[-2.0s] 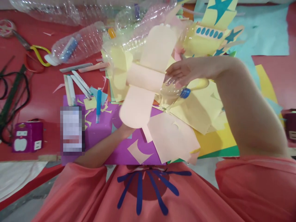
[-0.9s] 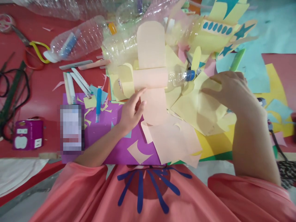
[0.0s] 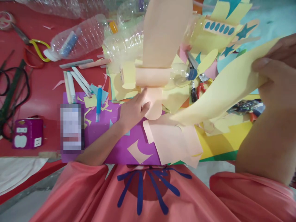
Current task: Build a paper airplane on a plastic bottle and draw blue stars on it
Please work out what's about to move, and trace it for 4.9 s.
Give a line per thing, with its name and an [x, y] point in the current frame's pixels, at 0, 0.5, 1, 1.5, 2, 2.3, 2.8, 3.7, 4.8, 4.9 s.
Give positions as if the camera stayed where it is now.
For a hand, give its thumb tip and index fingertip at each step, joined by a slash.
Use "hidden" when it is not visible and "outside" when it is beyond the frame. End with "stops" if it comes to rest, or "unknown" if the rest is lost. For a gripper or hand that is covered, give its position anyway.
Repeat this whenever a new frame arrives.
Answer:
pale yellow paper sheet: [224, 86] [169, 121] stops
left hand: [148, 102]/[147, 88] [143, 96]/[146, 92] [162, 138]/[171, 125] [161, 138]/[170, 124] [161, 135]/[168, 121] [161, 129]/[166, 118] [155, 117]/[160, 110] [159, 123]/[158, 108] stops
right hand: [243, 57]/[239, 63] [165, 98]/[160, 98] [186, 89]/[179, 85] [168, 102]/[161, 98] [168, 106]/[162, 103] [167, 109]/[160, 109] [165, 111]/[160, 112] [166, 111]/[162, 112] [179, 117]/[173, 104] [180, 117]/[174, 103]

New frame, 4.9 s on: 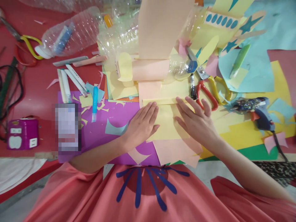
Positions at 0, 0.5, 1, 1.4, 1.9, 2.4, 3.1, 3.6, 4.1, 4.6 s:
left hand: [158, 124]/[157, 108] [156, 124]/[156, 107] [150, 121]/[152, 106] stops
right hand: [179, 116]/[173, 103] [185, 107]/[180, 105] [188, 106]/[185, 106] [166, 118]/[164, 101] [165, 121]/[164, 104] [165, 120]/[166, 104] [160, 127]/[168, 105] [160, 127]/[168, 105] [160, 127]/[169, 104] [158, 128]/[164, 106]

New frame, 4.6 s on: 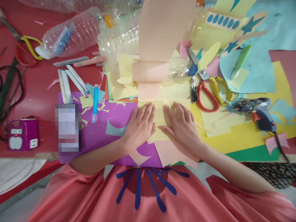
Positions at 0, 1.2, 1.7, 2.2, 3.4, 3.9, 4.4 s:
pale yellow paper sheet: [163, 121] [163, 121] [163, 121] [162, 121] [160, 124] [166, 74] [164, 72]
left hand: [152, 121]/[154, 106] [153, 120]/[154, 104] [152, 117]/[153, 105] [146, 111]/[146, 103] [146, 111]/[147, 105] [130, 91]/[136, 94] [134, 100]/[139, 98]
right hand: [159, 128]/[165, 107] [155, 117]/[155, 102] [161, 115]/[163, 101] [177, 110]/[181, 101] [180, 103]/[171, 102] [229, 82]/[222, 75] [203, 95]/[210, 76]

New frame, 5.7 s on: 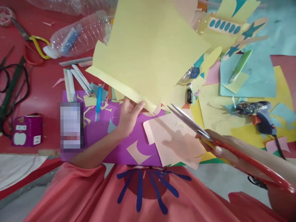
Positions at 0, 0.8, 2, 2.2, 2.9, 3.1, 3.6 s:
pale yellow paper sheet: [150, 52] [161, 57] [159, 56] [159, 56] [169, 62] [169, 60] [166, 64]
scissors with red and yellow handles: [210, 139] [192, 135] [190, 135] [190, 135] [189, 137] [188, 137] [185, 136]
left hand: [147, 103]/[140, 91] [153, 105]/[143, 102] [153, 107]/[144, 104] [153, 107]/[144, 104] [157, 113]/[148, 107] stops
right hand: [204, 143]/[194, 142] [183, 138]/[179, 141] [183, 137]/[177, 138] [184, 138]/[177, 138] [187, 144]/[176, 142] [186, 142]/[174, 140] [181, 143]/[171, 138]

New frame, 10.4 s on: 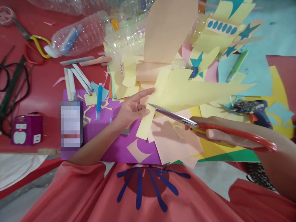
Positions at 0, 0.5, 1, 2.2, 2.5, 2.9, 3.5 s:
plastic bottle airplane with peach paper wings: [154, 73] [154, 73] [154, 73] [154, 73] [154, 73] [154, 73] [154, 65]
pale yellow paper sheet: [190, 90] [189, 91] [189, 92] [178, 108] [176, 124] stops
scissors with red and yellow handles: [201, 126] [202, 126] [202, 126] [218, 94] [220, 89] [216, 79] [216, 79]
narrow folded yellow paper strip: [146, 122] [146, 123] [146, 122] [142, 119] [146, 122] [142, 118] [138, 108]
left hand: [151, 112]/[154, 91] [152, 113]/[155, 92] [151, 113]/[156, 92] [155, 114]/[161, 100] [150, 114]/[156, 102] [140, 108]/[149, 106] [136, 95]/[140, 90]

